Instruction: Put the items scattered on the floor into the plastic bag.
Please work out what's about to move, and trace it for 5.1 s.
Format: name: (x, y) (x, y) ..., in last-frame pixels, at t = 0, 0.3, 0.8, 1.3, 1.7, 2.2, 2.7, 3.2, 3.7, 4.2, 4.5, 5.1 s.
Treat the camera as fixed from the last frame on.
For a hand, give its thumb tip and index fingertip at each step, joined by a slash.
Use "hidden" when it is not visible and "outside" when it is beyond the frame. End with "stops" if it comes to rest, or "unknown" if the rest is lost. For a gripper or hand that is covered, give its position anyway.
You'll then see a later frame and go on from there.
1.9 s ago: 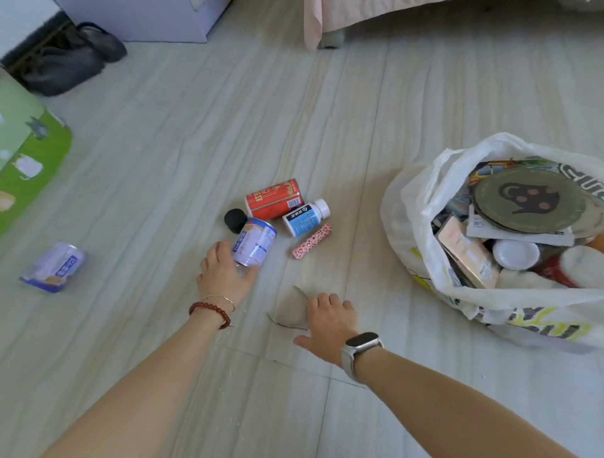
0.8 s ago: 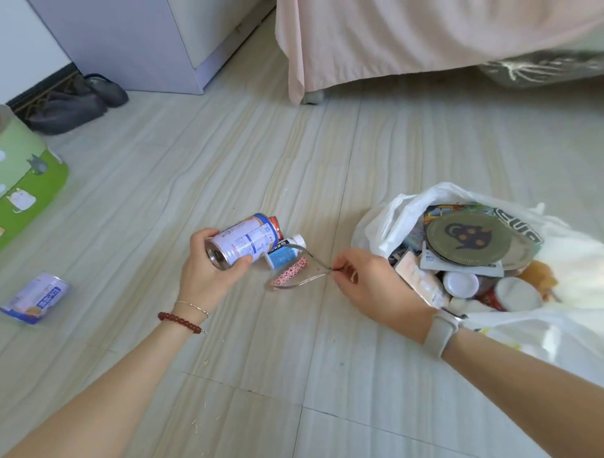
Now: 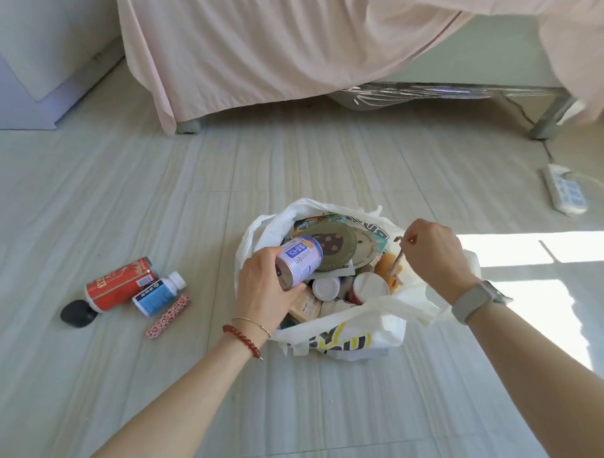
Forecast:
lavender can with blue rim: (298, 261) (296, 262) (284, 261) (275, 256) stops
white pill bottle with blue label: (158, 294) (158, 294) (158, 294) (158, 294) (158, 294) (158, 294) (130, 284) (277, 254) (336, 294) stops
pink leopard-print tube: (168, 316) (168, 316) (168, 316) (168, 316) (168, 316) (169, 330) (177, 324) (326, 254) hidden hidden hidden hidden
small dark jar with black lid: (78, 314) (78, 314) (78, 314) (78, 314) (78, 314) (78, 314) (78, 314) (78, 314) (78, 314) (78, 314) (78, 310) (37, 311)
red can: (120, 284) (120, 284) (120, 284) (120, 284) (120, 284) (120, 284) (120, 284) (120, 284) (120, 284) (120, 284) (105, 291) (85, 299)
left hand: (303, 286)/(281, 250) (302, 286)/(276, 255) (274, 275)/(256, 244) (230, 266)/(235, 264) (143, 291)/(143, 274) (152, 305)/(144, 294) (121, 281)/(112, 268) (281, 238)/(275, 220) (277, 252)/(276, 239) (76, 323)/(55, 293) (86, 319)/(77, 289) (58, 307)/(34, 294)
right hand: (412, 238)/(407, 238) (351, 265)/(348, 236) (312, 274)/(304, 243) (279, 280)/(266, 259) (174, 279)/(156, 260) (193, 329)/(181, 318) (178, 330)/(186, 320) (328, 255)/(325, 263) (330, 240)/(323, 221) (142, 293)/(130, 261) (125, 314)/(112, 272) (109, 299)/(138, 259)

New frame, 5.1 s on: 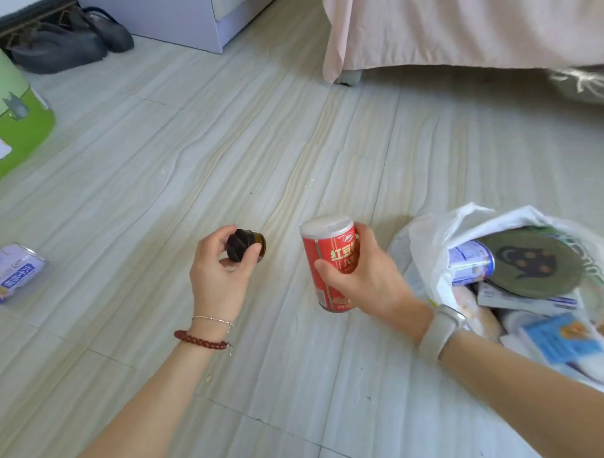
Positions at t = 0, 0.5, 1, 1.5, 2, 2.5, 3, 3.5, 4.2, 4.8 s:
small dark jar with black lid: (245, 246) (551, 307) (552, 318) (553, 329) stops
red can: (332, 263) outside outside outside stops
white printed plastic bag: (510, 293) (510, 293) (510, 293) (518, 326) (508, 324) (562, 328) (531, 315) (548, 321) (546, 313) (511, 319)
left hand: (253, 244)/(235, 223) (570, 318)/(564, 276) (520, 298)/(515, 266) (480, 228)/(476, 218) (518, 253)/(490, 253) (565, 204)/(565, 229) (519, 225)/(513, 247) (544, 200)/(521, 225) (549, 183)/(517, 180) (500, 273)/(495, 235)
right hand: (314, 259)/(340, 221) outside outside outside outside outside outside outside outside outside

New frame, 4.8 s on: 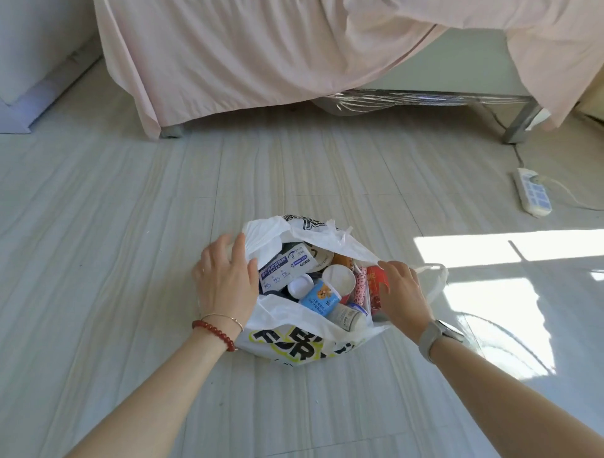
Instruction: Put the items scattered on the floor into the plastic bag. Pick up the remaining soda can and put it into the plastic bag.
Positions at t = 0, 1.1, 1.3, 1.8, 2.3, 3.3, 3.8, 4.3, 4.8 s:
white printed plastic bag: (311, 291) (308, 281) (294, 271) (301, 281) (299, 265) stops
left hand: (251, 268)/(240, 242) (272, 242)/(259, 207) (241, 221)/(221, 193) (235, 235)/(231, 231) (235, 254)/(224, 234) unknown
right hand: (382, 279)/(381, 260) (375, 202)/(376, 225) (346, 187)/(340, 209) (379, 220)/(367, 235) (340, 252)/(366, 209) unknown

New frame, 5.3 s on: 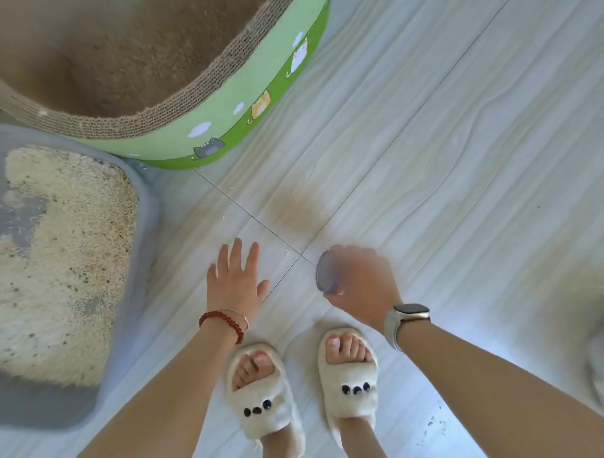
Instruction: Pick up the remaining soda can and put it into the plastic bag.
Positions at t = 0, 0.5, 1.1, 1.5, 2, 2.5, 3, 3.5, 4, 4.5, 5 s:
lavender can with blue rim: (335, 271) hidden hidden hidden hidden outside outside hidden hidden hidden hidden

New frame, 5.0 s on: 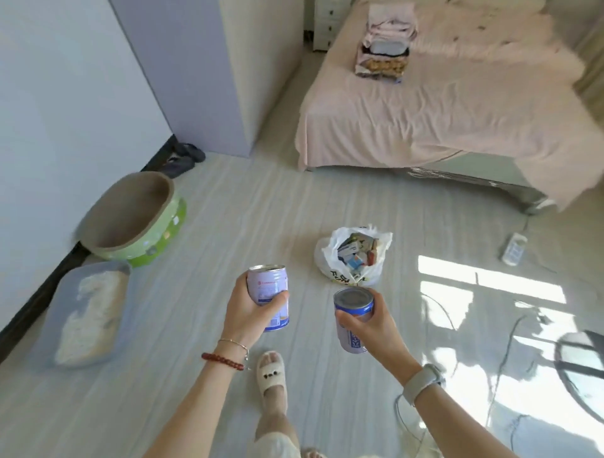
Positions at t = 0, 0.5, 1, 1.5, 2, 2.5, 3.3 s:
lavender can with blue rim: (354, 319) (375, 218) (374, 226) (371, 237) (367, 235) stops
dented lavender soda can: (269, 297) (329, 193) (360, 223) (359, 236) stops
left hand: (284, 294)/(267, 272) (338, 201)/(332, 189) (363, 233)/(358, 220) (361, 242)/(361, 229) (359, 242)/(358, 230) (351, 231)/(347, 231) (351, 251)/(364, 239)
right hand: (335, 312)/(353, 290) (361, 226)/(381, 219) (366, 235)/(378, 226) (366, 236)/(379, 235) (368, 246)/(373, 237) (378, 245)/(386, 247) (371, 247)/(390, 238)

